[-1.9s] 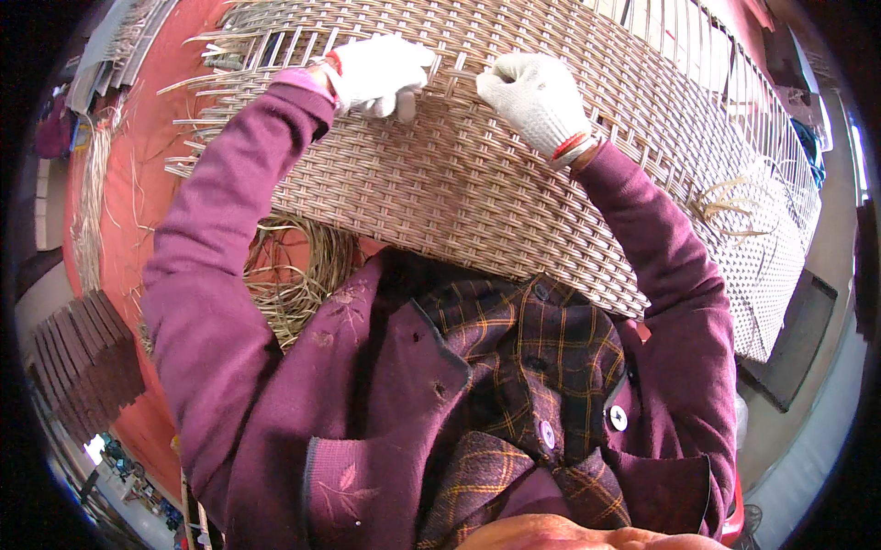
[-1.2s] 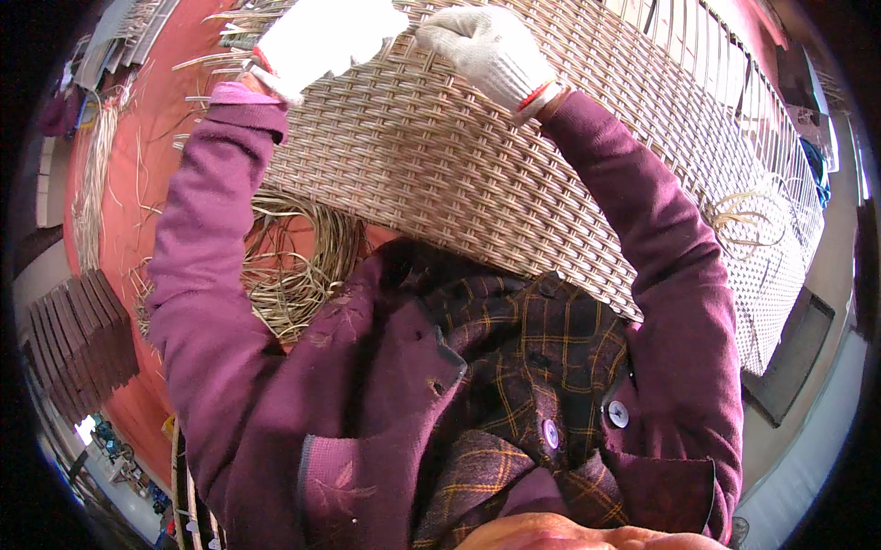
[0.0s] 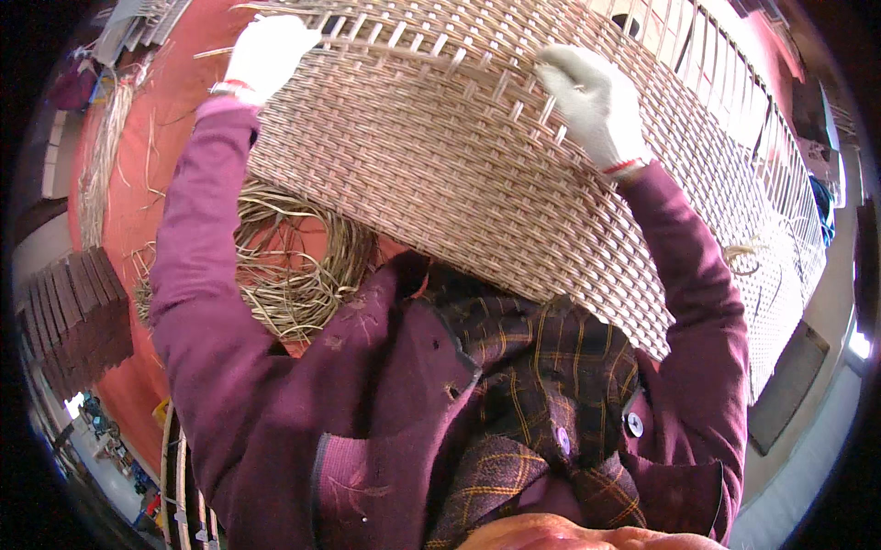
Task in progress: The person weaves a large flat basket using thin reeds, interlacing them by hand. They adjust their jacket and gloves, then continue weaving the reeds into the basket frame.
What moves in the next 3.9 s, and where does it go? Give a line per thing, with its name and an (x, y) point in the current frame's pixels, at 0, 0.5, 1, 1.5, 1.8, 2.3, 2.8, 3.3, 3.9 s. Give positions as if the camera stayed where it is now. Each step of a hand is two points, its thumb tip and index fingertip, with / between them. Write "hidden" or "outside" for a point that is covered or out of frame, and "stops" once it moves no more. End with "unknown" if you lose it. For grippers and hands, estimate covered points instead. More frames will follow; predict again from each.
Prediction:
long flat tan weaving reed: (399, 52) (402, 68) (387, 80) (394, 85) (419, 72) (405, 38) (484, 73) (490, 96) (484, 85)
left hand: (310, 47)/(325, 38) (288, 64)/(302, 52) (269, 54)/(270, 50) (290, 72)/(301, 57) (309, 41)/(320, 33) (342, 40)/(359, 29) (430, 58)/(445, 46) (459, 71)/(460, 62) (449, 79)/(450, 88)
right hand: (546, 70)/(546, 57) (682, 101)/(676, 87) (692, 112)/(694, 118) (711, 114)/(706, 96) (625, 76)/(620, 61) (452, 53)/(447, 59) (520, 82)/(528, 105) (517, 96)/(524, 112) (508, 91)/(520, 106)

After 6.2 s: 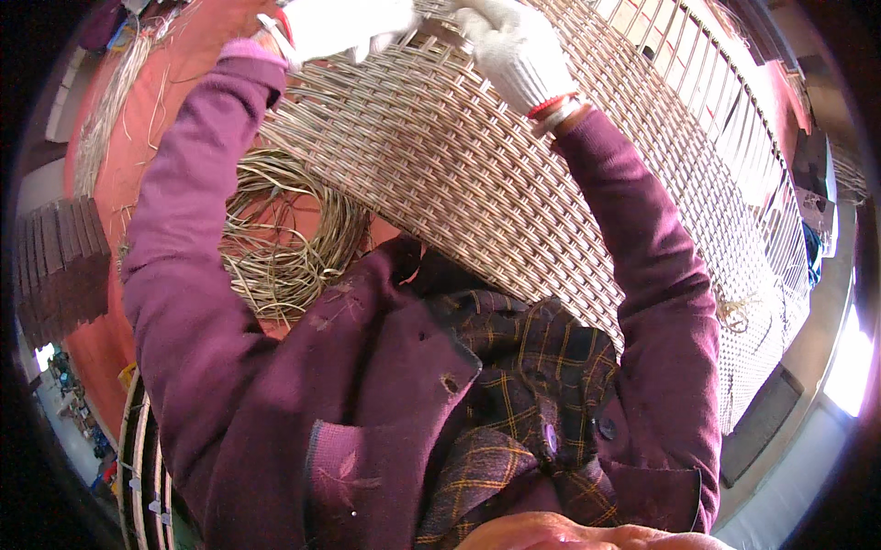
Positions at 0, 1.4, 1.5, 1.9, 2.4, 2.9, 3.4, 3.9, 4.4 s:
long flat tan weaving reed: (438, 19) (448, 36) (445, 26) (389, 9) (400, 2) outside (412, 28) (626, 194) (682, 266)
left hand: (409, 25)/(397, 37) (429, 32)/(411, 24) (413, 27)/(399, 21) (362, 10)/(365, 1) (381, 11)/(385, 12) (351, 13)/(368, 5) (340, 7)/(345, 5) (346, 17)/(349, 9) (334, 13)/(341, 4)
right hand: (464, 5)/outside (460, 56)/(455, 40) (463, 50)/(459, 31) (397, 14)/(392, 14) (414, 20)/(413, 20) (386, 25)/(387, 25) (617, 206)/(614, 190) (715, 327)/(724, 322) (714, 321)/(718, 312)

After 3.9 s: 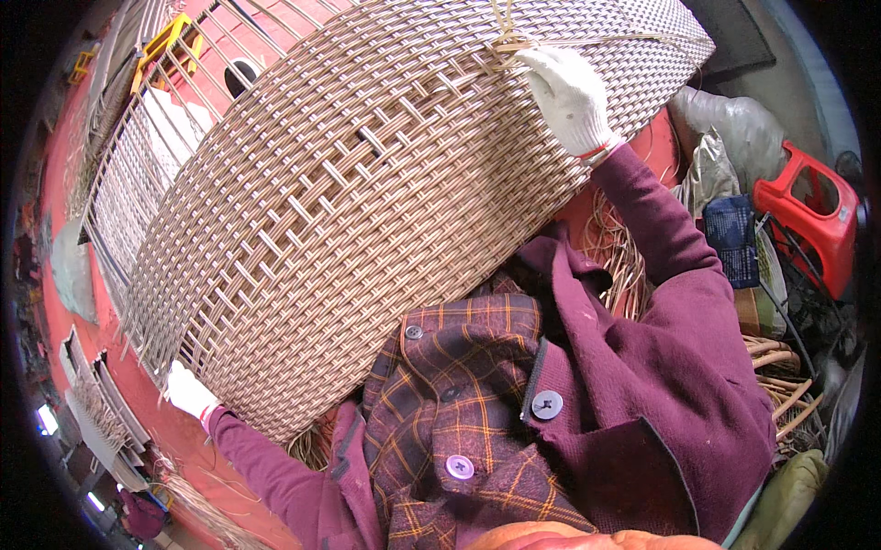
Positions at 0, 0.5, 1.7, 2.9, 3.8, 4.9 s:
long flat tan weaving reed: (330, 179) (450, 90) (462, 77) (536, 87) (511, 102) (565, 48)
left hand: (180, 368)/(175, 362) (177, 374)/(172, 365) (434, 96)/(421, 97) (490, 35)/(487, 44) (460, 29)/(462, 45) (455, 21)/(464, 35)
right hand: (528, 73)/(520, 58) (520, 71)/(505, 64) (500, 59)/(512, 56) (499, 29)/(494, 22) (522, 12)/(513, 3) (654, 71)/(640, 74)

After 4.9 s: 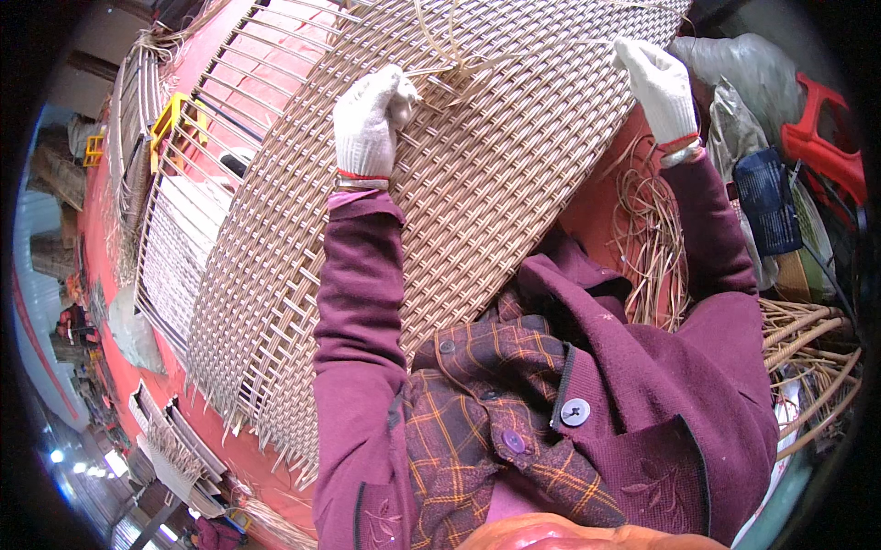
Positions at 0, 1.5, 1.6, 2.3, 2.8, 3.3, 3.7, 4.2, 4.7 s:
long flat tan weaving reed: (509, 56) (477, 27) (478, 29) (437, 91) (458, 77) (412, 145) (348, 252) (379, 182) (476, 77)
left hand: (388, 72)/(404, 81) (435, 103)/(438, 95) (429, 104)/(436, 106) (429, 102)/(437, 114) (305, 207)/(319, 195) (227, 424)/(218, 414) (258, 414)/(255, 403) (248, 416)/(250, 419) (242, 439)/(243, 441)
right hand: (617, 46)/(606, 53) (572, 9)/outside (578, 15)/outside (444, 103)/(430, 91) (483, 80)/(483, 76) (501, 48)/(502, 37) (508, 41)/(503, 26) (504, 56)/(494, 36) (488, 67)/(485, 55)

